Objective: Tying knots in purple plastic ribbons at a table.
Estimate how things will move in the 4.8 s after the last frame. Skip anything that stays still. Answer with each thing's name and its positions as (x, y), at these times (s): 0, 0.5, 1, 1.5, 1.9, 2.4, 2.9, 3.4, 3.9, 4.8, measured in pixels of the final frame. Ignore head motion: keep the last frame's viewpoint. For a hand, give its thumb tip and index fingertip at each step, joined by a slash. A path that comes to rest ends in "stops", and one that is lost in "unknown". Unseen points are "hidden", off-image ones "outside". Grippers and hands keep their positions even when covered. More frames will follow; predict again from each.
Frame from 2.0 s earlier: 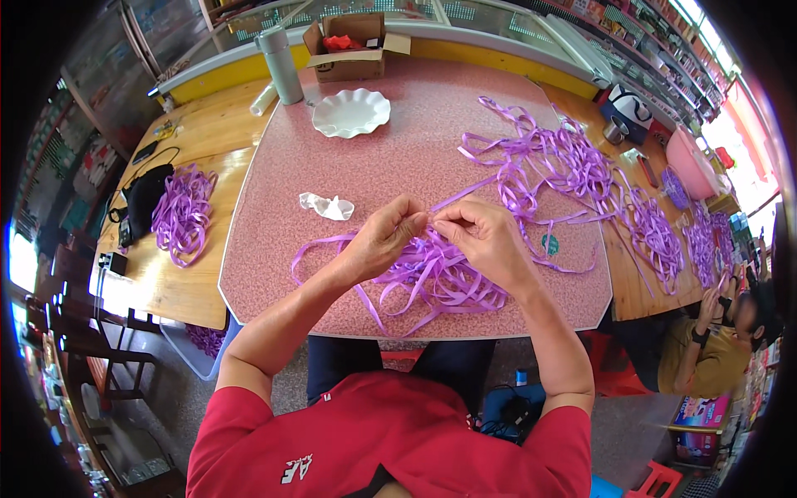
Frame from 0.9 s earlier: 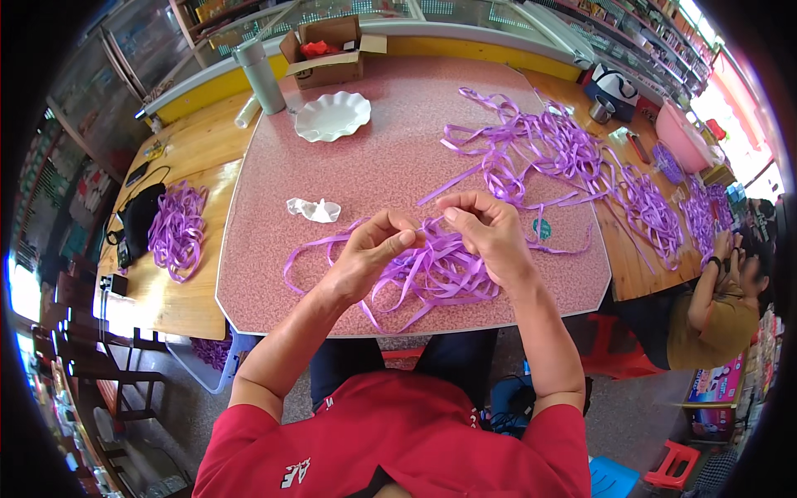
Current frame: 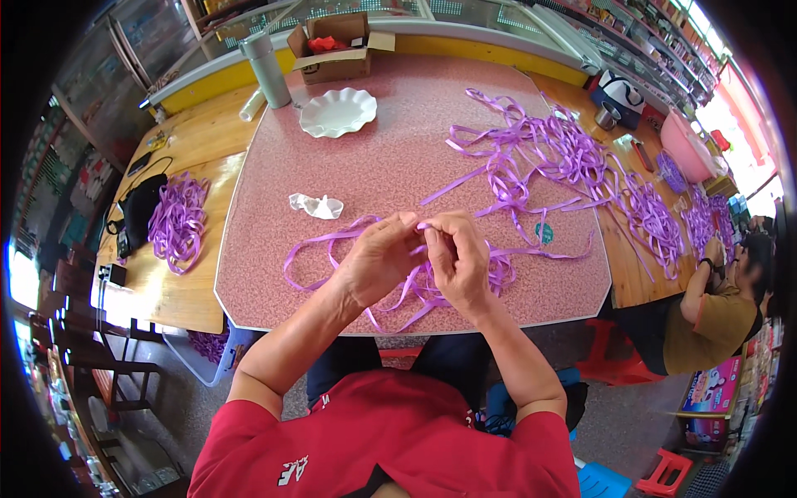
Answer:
purple ribbon: (423, 228) (423, 231) (422, 231) (430, 232) (427, 230) (426, 230) (432, 234) (430, 233) (426, 234) (375, 272)
left hand: (408, 216)/(416, 223) (415, 233)/(417, 225) (418, 233)/(414, 223) (414, 236)/(424, 221) (420, 233)/(415, 219) (421, 234)/(415, 224) (424, 238)/(421, 222) (420, 240)/(425, 229) (418, 231)/(418, 224) (367, 273)/(365, 269)
right hand: (428, 227)/(431, 217) (429, 238)/(429, 226) (429, 229)/(433, 225) (442, 215)/(434, 226) (438, 227)/(432, 226) (433, 237)/(435, 226) (440, 236)/(437, 231) (434, 238)/(432, 231) (434, 235)/(432, 229) (392, 272)/(397, 267)

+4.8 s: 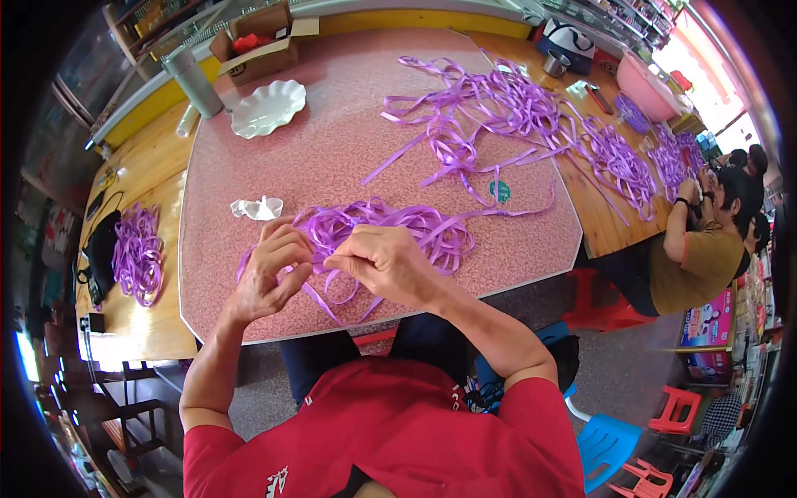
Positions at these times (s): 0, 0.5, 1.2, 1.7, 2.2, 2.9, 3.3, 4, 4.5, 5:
purple ribbon: (321, 266) (420, 230) (414, 266) (357, 221) (401, 203) (459, 202) (424, 184) (513, 216) (502, 174) (423, 181)
left hand: (314, 269)/(311, 265) (291, 248)/(286, 224) (381, 275)/(388, 259) (225, 255)/(229, 254) (203, 233)/(198, 226) (428, 191)/(464, 184) (254, 157)/(281, 145) (505, 283)/(527, 246) (354, 121)/(394, 109) (267, 137)/(293, 129)
right hand: (339, 263)/(343, 257) (510, 217)/(512, 208) (446, 263)/(444, 261) (519, 196)/(515, 196) (550, 184)/(548, 177) (526, 241)/(529, 222) (605, 231)/(603, 218) (550, 215)/(559, 192) (636, 241)/(638, 226) (633, 224)/(627, 216)

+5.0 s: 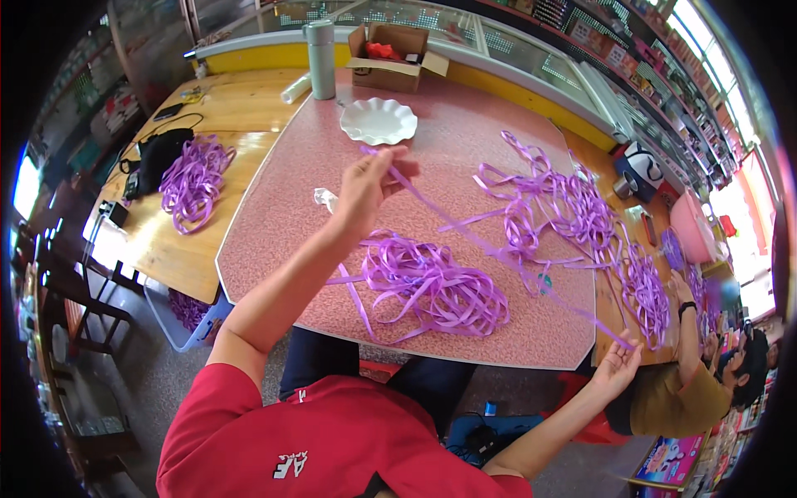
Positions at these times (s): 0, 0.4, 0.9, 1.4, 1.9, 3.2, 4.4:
purple ribbon: (492, 249) (459, 250) (469, 256) (478, 268) (477, 279) (475, 284) (474, 287)
left hand: (386, 151)/(407, 154) (466, 266)/(471, 261) (460, 267)/(465, 255) (468, 270)/(476, 263) (466, 281)/(473, 273) (464, 287)/(466, 284) (464, 291)/(466, 285)
right hand: (639, 344)/(636, 337) (502, 260)/(496, 250) (470, 260)/(469, 250) (475, 273)/(479, 257) (489, 284)/(492, 275) (481, 290)/(486, 282) (482, 294)/(485, 286)

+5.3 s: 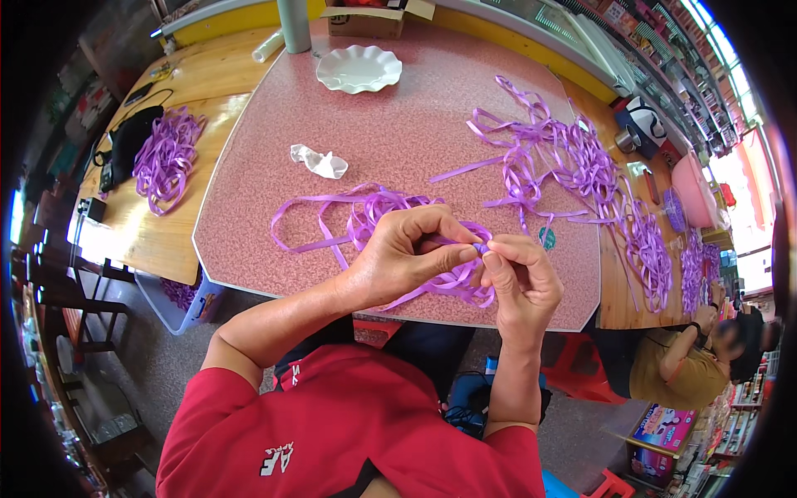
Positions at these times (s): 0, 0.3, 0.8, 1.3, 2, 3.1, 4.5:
purple ribbon: (481, 249) (480, 250) (474, 241) (472, 242) (446, 260) hidden hidden
purple ribbon: (468, 168) (468, 168) (468, 168) (468, 168) (468, 168) (468, 168) (484, 194)
left hand: (468, 253)/(470, 247) (470, 258)/(473, 249) (464, 245)/(470, 239) (470, 249)/(459, 242) (450, 263)/(436, 256) (420, 230)/(416, 228) (464, 180)/(465, 192)
right hand: (488, 259)/(495, 248) (487, 259)/(493, 247) (480, 252)/(484, 240) (473, 253)/(481, 240) (451, 270)/(460, 258) (508, 220)/(509, 204) (495, 195)/(491, 184)

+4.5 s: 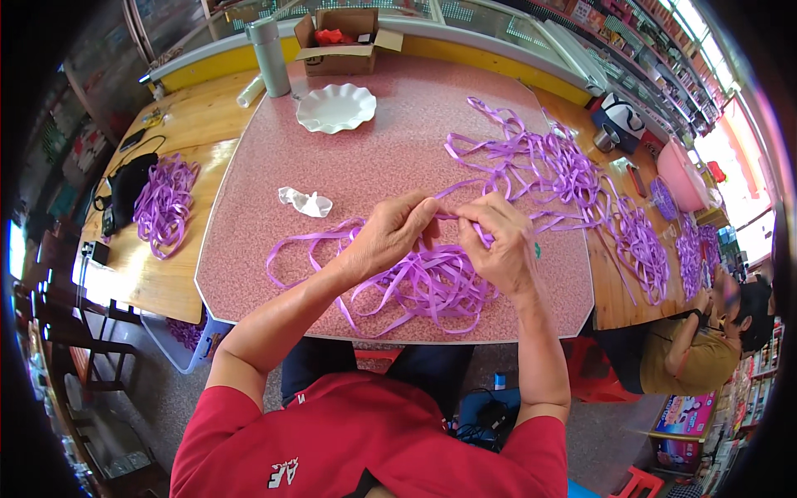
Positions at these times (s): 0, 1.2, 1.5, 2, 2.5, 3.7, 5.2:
purple ribbon: (458, 218) (505, 140) (443, 188) (452, 205) (460, 219) (476, 220) (474, 217)
left hand: (437, 207)/(441, 218) (355, 137)/(343, 123) (411, 156)/(411, 178) (420, 189)/(418, 200) (424, 206)/(422, 218) (414, 222)/(410, 215) (410, 222)/(416, 210)
right hand: (467, 218)/(462, 208) (504, 110)/(501, 109) (429, 182)/(428, 175) (433, 199)/(432, 191) (439, 211)/(438, 204) (426, 214)/(419, 216) (437, 213)/(432, 216)

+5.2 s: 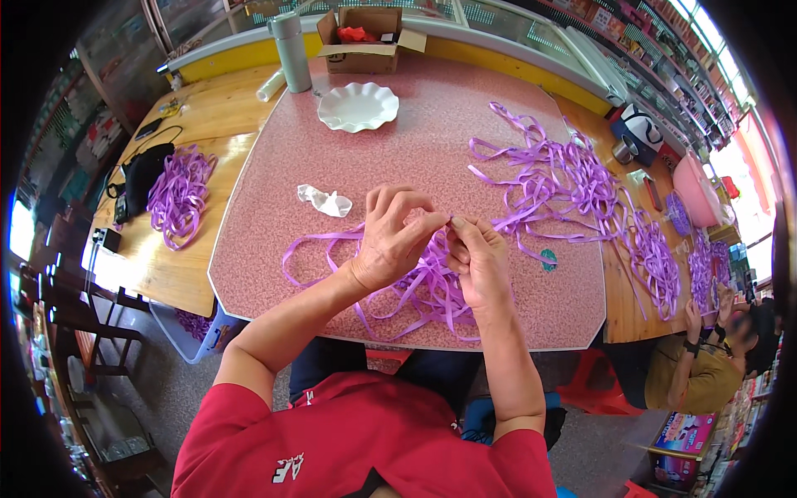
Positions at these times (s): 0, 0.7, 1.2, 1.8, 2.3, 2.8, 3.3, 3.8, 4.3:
purple ribbon: (496, 225) (493, 227) (493, 226) (494, 225) (493, 225) (492, 224) (481, 232) (482, 237) (512, 248)
left hand: (432, 226)/(439, 215) (434, 230)/(440, 212) (437, 236)/(435, 217) (436, 228)/(432, 220) (434, 229)/(431, 225) (443, 241)/(438, 235) (444, 259)/(455, 230) (404, 271)/(406, 264) (476, 244)/(488, 228)
right hand: (459, 219)/(454, 222) (456, 220)/(453, 230) (456, 220)/(449, 224) (451, 228)/(445, 226) (446, 235)/(444, 231) (453, 239)/(452, 240) (459, 248)/(456, 248) (431, 266)/(443, 265) (564, 272)/(546, 271)

